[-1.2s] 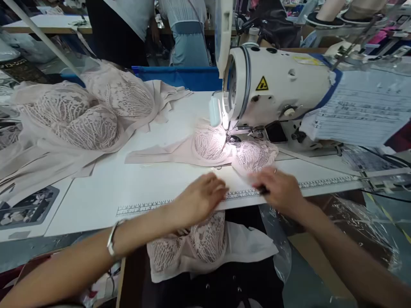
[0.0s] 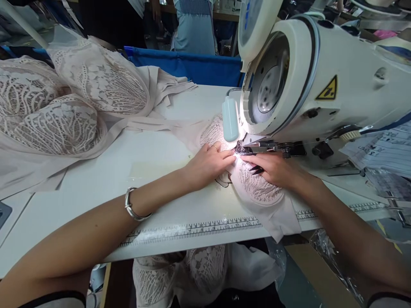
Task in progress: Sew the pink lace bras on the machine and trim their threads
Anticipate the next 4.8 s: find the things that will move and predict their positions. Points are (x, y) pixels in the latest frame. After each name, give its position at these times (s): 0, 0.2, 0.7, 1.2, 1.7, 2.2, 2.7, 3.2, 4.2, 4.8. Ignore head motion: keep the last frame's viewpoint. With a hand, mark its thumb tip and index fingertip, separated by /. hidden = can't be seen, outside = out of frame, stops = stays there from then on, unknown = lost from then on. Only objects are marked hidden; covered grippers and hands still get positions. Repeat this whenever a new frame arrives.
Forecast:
pink lace bra: (236, 167) (237, 167) (240, 167) (240, 168) (235, 172) (236, 175) (227, 171) (218, 167) (212, 161) (206, 155)
black thread snips: (256, 170) (255, 171) (258, 162) (257, 171) (255, 171) (258, 170) (262, 176) (257, 176) (258, 178) (261, 180)
left hand: (221, 161)/(231, 162) (220, 158)/(230, 162) (238, 175)/(234, 169) (236, 178)/(240, 163) (224, 163)/(236, 157) (239, 176)/(243, 177) (241, 174)/(237, 177) (234, 162)/(229, 168) (229, 166)/(234, 168) (232, 166)/(231, 168)
right hand: (262, 167)/(239, 159) (259, 168)/(240, 159) (252, 163)/(259, 165) (266, 167)/(242, 160) (264, 168)/(241, 159) (260, 168)/(243, 167) (255, 167)/(244, 172) (254, 166)/(238, 166) (252, 167)/(240, 168) (247, 172)/(244, 173)

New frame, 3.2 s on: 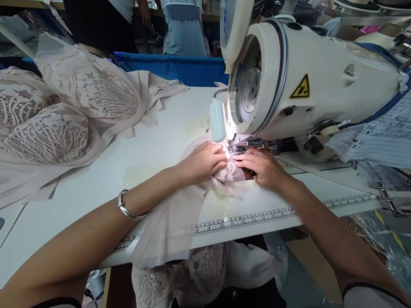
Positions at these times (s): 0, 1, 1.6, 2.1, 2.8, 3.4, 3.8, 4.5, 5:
pink lace bra: (212, 167) (206, 162) (200, 156) (198, 153) (194, 145) (189, 138) (188, 139) (197, 162) (204, 266)
black thread snips: (250, 174) (251, 176) (254, 177) (255, 176) (254, 172) (255, 160) (251, 168) (243, 184) (256, 272)
left hand: (227, 162)/(223, 168) (223, 166)/(228, 167) (225, 166)/(224, 167) (226, 167)/(229, 171) (217, 158)/(226, 162) (207, 152)/(225, 151) (218, 150)/(224, 149) (183, 156)/(188, 162) (194, 256)/(206, 246)
right hand: (247, 164)/(231, 165) (245, 165)/(234, 167) (240, 170)/(237, 172) (244, 167)/(237, 171) (254, 163)/(238, 167) (254, 160)/(246, 156) unknown

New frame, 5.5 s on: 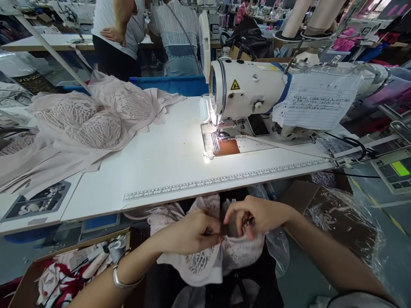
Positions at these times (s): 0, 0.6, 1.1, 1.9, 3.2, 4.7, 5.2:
pink lace bra: (218, 248) (217, 247) (224, 250) (219, 256) (250, 237) (230, 218) (231, 216)
black thread snips: (247, 221) (252, 211) (256, 202) (242, 222) (270, 217) (274, 208) (273, 199)
left hand: (221, 239)/(207, 245) (208, 221)/(184, 226) (200, 215)/(184, 221) (210, 222)/(193, 224) (242, 225)/(245, 217) (208, 204)/(207, 205) (207, 207)/(206, 207)
right hand: (239, 245)/(233, 232) (234, 211)/(250, 215) (243, 209)/(256, 214) (232, 243)/(228, 235) (248, 224)/(257, 230) (255, 204)/(262, 212) (255, 199)/(259, 204)

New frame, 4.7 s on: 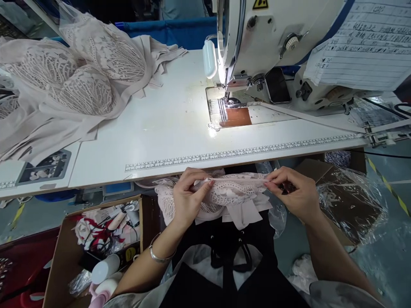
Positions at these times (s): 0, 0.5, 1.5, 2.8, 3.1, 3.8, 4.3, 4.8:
pink lace bra: (236, 193) (237, 192) (248, 205) (252, 203) (253, 204) (257, 208) (256, 206) (253, 205)
black thread snips: (288, 186) (289, 177) (281, 183) (288, 176) (284, 175) (276, 174) (279, 177) hidden
left hand: (212, 178)/(212, 179) (211, 181)/(209, 181) (242, 189)/(237, 198) (241, 188)/(236, 198) (240, 189)/(239, 199) (252, 193)/(253, 187) (260, 185)/(254, 196) (261, 180)/(255, 190)
right hand: (265, 181)/(272, 189) (267, 176)/(270, 181) (256, 190)/(260, 182) (264, 177)/(274, 180) (260, 173)/(258, 167) (258, 183)/(262, 186) (258, 179)/(261, 186) (274, 166)/(262, 179)

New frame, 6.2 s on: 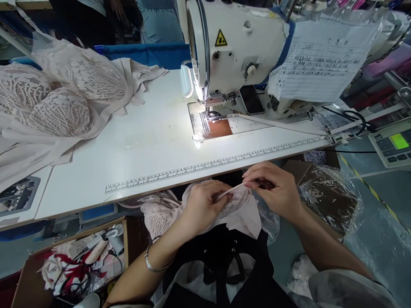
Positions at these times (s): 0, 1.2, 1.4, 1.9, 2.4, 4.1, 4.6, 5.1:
pink lace bra: (238, 208) (224, 192) (221, 191) (220, 190) (223, 190) (184, 284) hidden hidden
black thread snips: (265, 183) (286, 163) (285, 162) (280, 165) (294, 169) (253, 243) (218, 182) (225, 177)
left hand: (229, 191)/(234, 194) (198, 190)/(195, 187) (193, 185)/(192, 184) (191, 183)/(192, 180) (194, 184)/(184, 176) unknown
right hand: (246, 182)/(246, 186) (262, 168)/(261, 170) (261, 168)/(260, 169) (259, 171)/(261, 173) (266, 174)/(270, 175) (237, 231)/(237, 248) (215, 178)/(214, 183) (216, 175)/(220, 180)

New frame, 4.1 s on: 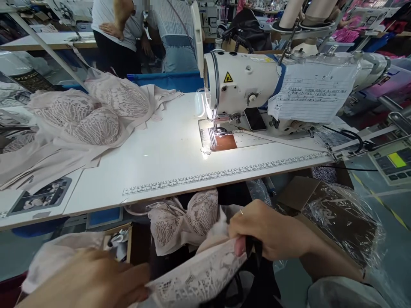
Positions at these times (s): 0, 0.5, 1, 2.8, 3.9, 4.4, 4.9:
pink lace bra: (89, 122) (89, 122) (91, 120) (196, 173) (200, 180) (194, 180) (190, 178)
black thread snips: (253, 246) (222, 191) (229, 187) (202, 159) (206, 163) (200, 169) (187, 172)
right hand: (238, 235)/(238, 250) (219, 187)/(219, 192) (221, 185)/(225, 189) (187, 162)/(197, 166) (195, 166)/(207, 169) (186, 171)/(203, 176) (180, 175)/(193, 180)

